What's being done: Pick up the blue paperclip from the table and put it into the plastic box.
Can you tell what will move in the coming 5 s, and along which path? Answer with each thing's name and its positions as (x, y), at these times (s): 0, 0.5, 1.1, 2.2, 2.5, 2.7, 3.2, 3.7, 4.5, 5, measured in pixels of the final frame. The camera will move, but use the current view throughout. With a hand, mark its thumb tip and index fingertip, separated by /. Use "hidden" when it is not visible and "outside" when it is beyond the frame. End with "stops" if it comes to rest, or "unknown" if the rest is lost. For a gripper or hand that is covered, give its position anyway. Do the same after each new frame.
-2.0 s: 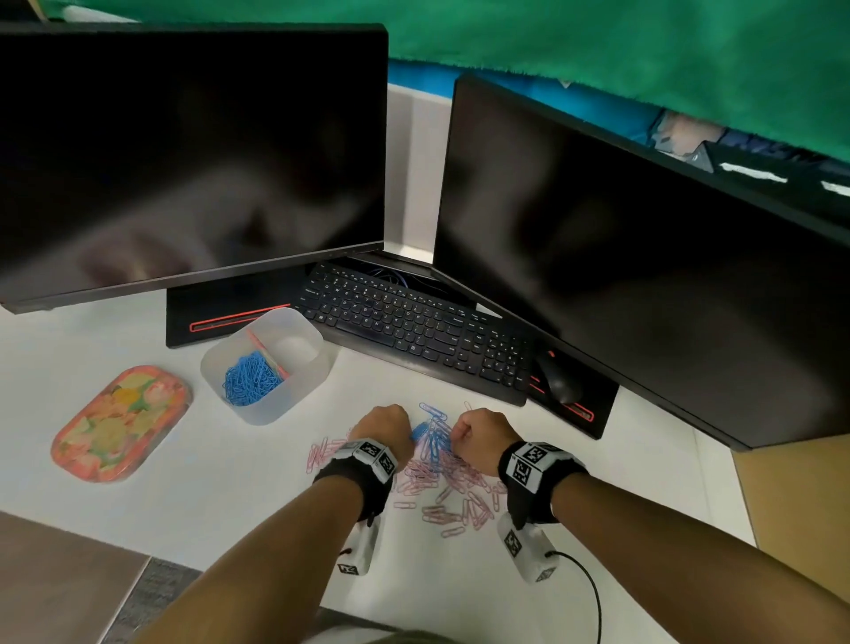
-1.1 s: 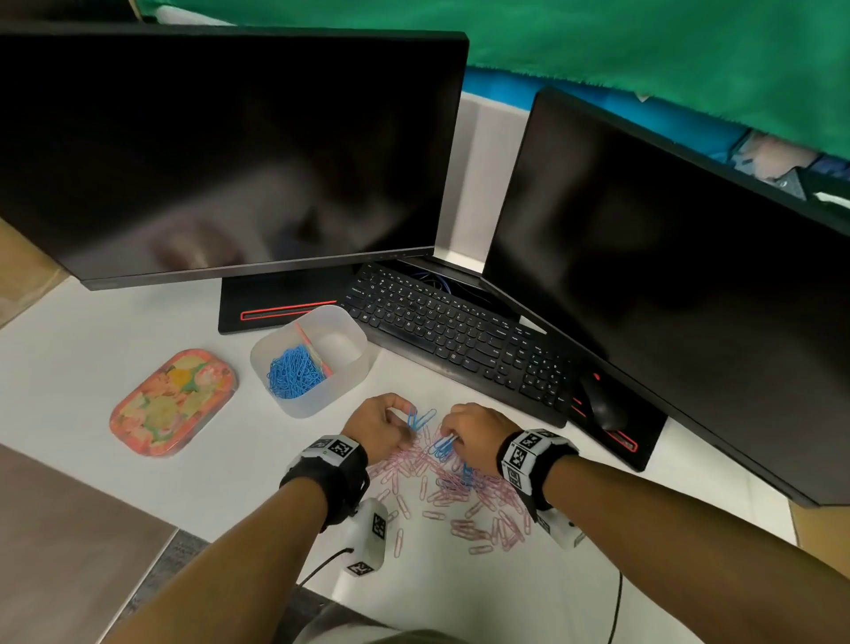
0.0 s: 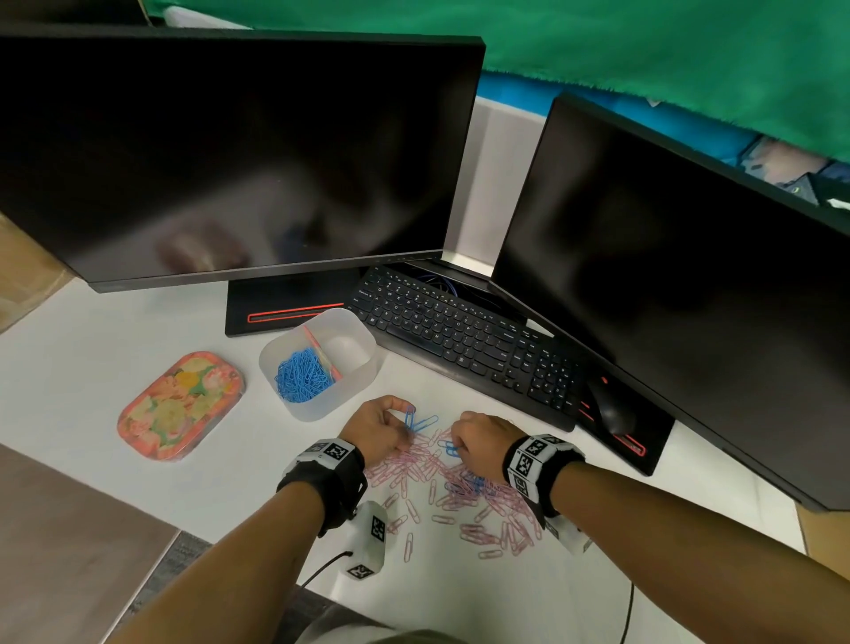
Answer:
bunch of blue paperclips: (421, 424) (421, 425) (390, 396) hidden hidden hidden hidden hidden hidden hidden
blue paperclip: hidden hidden hidden hidden (478, 425) (478, 425) (478, 422) (457, 418) hidden hidden
left hand: (409, 442)/(413, 418) (408, 444)/(414, 422) (372, 419)/(385, 397) (347, 392)/(359, 387) (429, 432)/(444, 434) (452, 450)/(457, 447) (441, 454)/(441, 448) (437, 431)/(453, 429) (334, 352)/(333, 337) (343, 355)/(341, 338)
right hand: (466, 444)/(462, 451) (461, 449)/(462, 441) (474, 441)/(470, 447) (409, 358)/(396, 360) (501, 416)/(486, 423) (519, 442)/(502, 444) (497, 425)/(482, 423) (476, 429)/(468, 431) (444, 397)/(437, 394) (515, 433)/(504, 435)

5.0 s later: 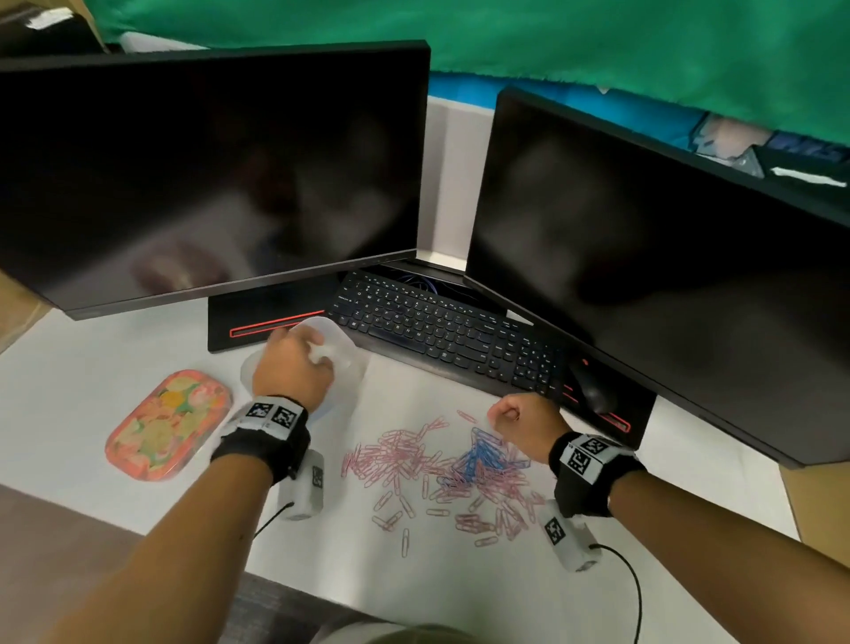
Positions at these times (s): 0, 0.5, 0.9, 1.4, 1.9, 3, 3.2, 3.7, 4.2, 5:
left hand: (324, 360)/(322, 343) (469, 474)/(466, 453) (434, 468)/(446, 474) (452, 444)/(453, 443) (443, 436)/(454, 431) (438, 416)/(439, 440) (441, 426)/(444, 442) (468, 455)/(469, 454) (467, 459)/(467, 456) (444, 436)/(453, 426)
right hand: (501, 421)/(490, 424) (494, 476)/(491, 459) (509, 473)/(508, 474) (488, 451)/(488, 448) (505, 444)/(496, 429) (503, 449)/(487, 446) (504, 451)/(487, 446) (503, 441)/(507, 451) (505, 434)/(513, 447) (484, 430)/(470, 426)

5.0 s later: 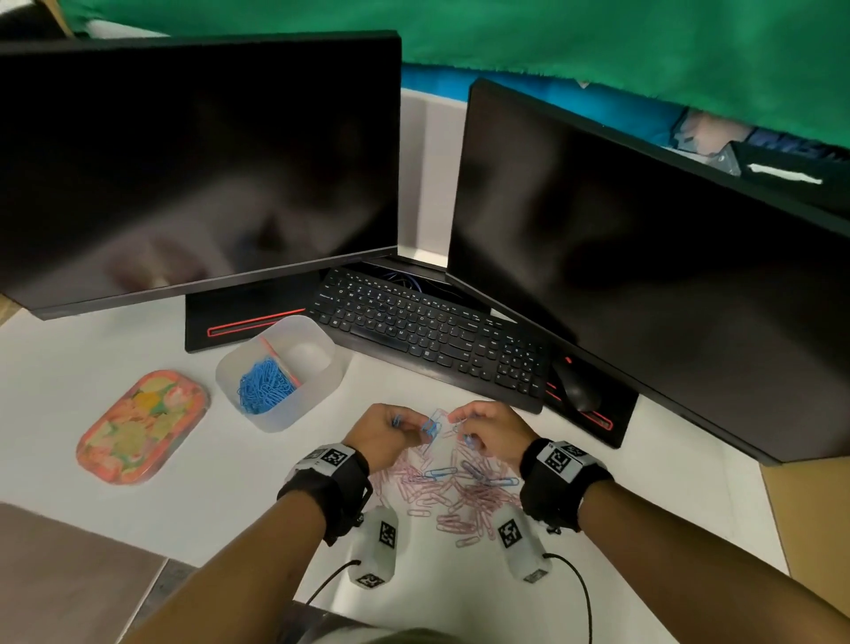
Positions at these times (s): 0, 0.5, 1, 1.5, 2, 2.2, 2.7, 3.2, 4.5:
bunch of blue paperclips: (428, 428) (259, 370) hidden hidden hidden hidden hidden hidden hidden
bunch of blue paperclips: (471, 441) (320, 382) hidden hidden hidden hidden hidden hidden hidden
left hand: (424, 436)/(433, 426) (269, 385)/(277, 376) (253, 364)/(247, 361) (383, 427)/(397, 433) (401, 465)/(409, 467) (399, 448)/(398, 450) (416, 470)/(420, 467) (417, 457)/(425, 454) (448, 461)/(452, 450)
right hand: (466, 430)/(451, 426) (305, 373)/(303, 374) (294, 353)/(280, 351) (461, 419)/(452, 430) (452, 470)/(435, 464) (457, 467)/(435, 461) (454, 468)/(432, 456) (500, 444)/(486, 444) (509, 479)/(512, 483)

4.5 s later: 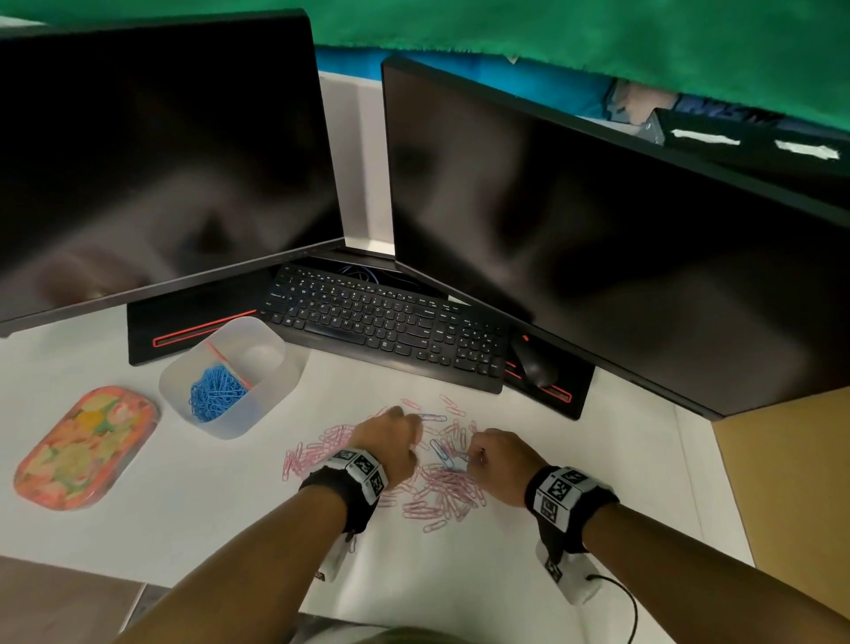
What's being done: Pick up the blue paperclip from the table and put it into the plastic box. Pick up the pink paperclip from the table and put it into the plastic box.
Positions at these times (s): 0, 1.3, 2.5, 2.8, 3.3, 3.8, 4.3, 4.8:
bunch of blue paperclips: (429, 417) (364, 411) (192, 378) hidden hidden hidden hidden hidden
bunch of blue paperclips: (453, 462) (432, 420) (213, 379) hidden hidden hidden hidden hidden
bunch of pink paperclips: (428, 486) (428, 486) (428, 486) (428, 486) (428, 486) (392, 470) (398, 466) (403, 474)
left hand: (410, 449)/(415, 438) (355, 428)/(367, 420) (178, 368)/(192, 364) (177, 362)/(192, 358) (318, 434)/(314, 408) (374, 489)/(382, 431) (380, 495)/(357, 430) (356, 545)/(351, 445)
right hand: (471, 460)/(475, 464) (451, 425)/(431, 416) (214, 379)/(210, 393) (216, 366)/(212, 371) (408, 414)/(414, 388) (387, 472)/(383, 436) (406, 471)/(432, 427) (427, 529)/(445, 448)

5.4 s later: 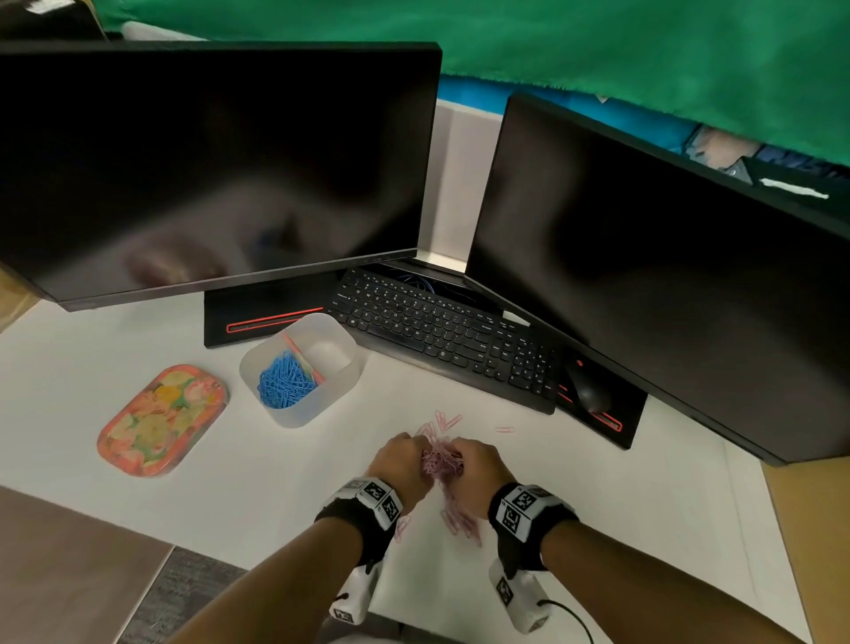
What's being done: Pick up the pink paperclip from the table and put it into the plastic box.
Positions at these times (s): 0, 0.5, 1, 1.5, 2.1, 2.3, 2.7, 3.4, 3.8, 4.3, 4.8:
bunch of pink paperclips: (442, 462) (436, 434) (358, 348) (322, 325) (326, 348) (327, 355) stops
bunch of pink paperclips: hidden (429, 485) (429, 485) (429, 485) (429, 485) (429, 485) (421, 483) (439, 501) (449, 511) stops
left hand: (430, 469)/(429, 456) (424, 444)/(422, 448) (349, 359)/(345, 363) (320, 347)/(315, 336) (327, 346)/(332, 347) (383, 385)/(391, 381) (413, 495)/(422, 430) (418, 506)/(433, 472) (425, 562)/(424, 472) (412, 541)/(417, 474) (437, 548)/(439, 470)
right hand: (444, 468)/(436, 455) (439, 446)/(431, 443) (368, 364)/(357, 358) (328, 343)/(328, 333) (394, 341)/(378, 348) (444, 410)/(431, 392) (443, 497)/(422, 456) (465, 519)/(447, 471) (530, 520)/(511, 476) (565, 554)/(559, 530) (484, 531)/(485, 469)

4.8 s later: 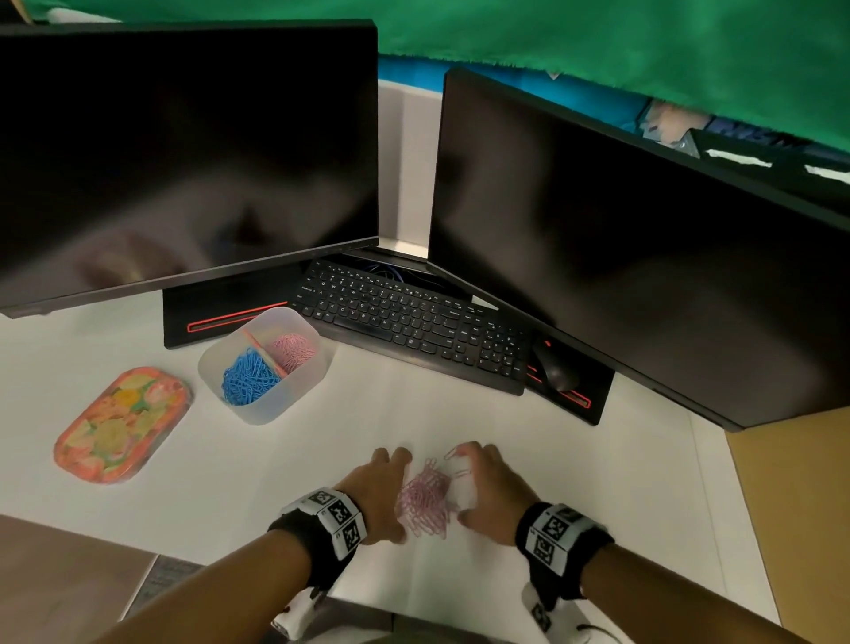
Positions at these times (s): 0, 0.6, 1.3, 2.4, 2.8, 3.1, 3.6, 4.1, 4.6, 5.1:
bunch of pink paperclips: (425, 499) (427, 488) (414, 454) (296, 332) (290, 350) stops
small bunch of pink paperclips: hidden hidden hidden (409, 469) (407, 475) (406, 479) (405, 453) (369, 421) hidden hidden
left hand: (407, 533)/(409, 457) (422, 497)/(424, 485) (402, 465)/(404, 466) (290, 333)/(288, 328) (363, 427)/(370, 416) (381, 440)/(382, 448) (369, 413)/(384, 432) (366, 403)/(391, 399) (358, 438)/(377, 441) (396, 487)/(403, 432)
right hand: (455, 514)/(455, 453) (424, 503)/(424, 477) (412, 459)/(411, 465) (292, 328)/(286, 315) (414, 463)/(397, 433) (420, 483)/(397, 460) (415, 444)/(400, 445) (391, 411)/(367, 401) (452, 471)/(441, 445) (425, 491)/(434, 468)

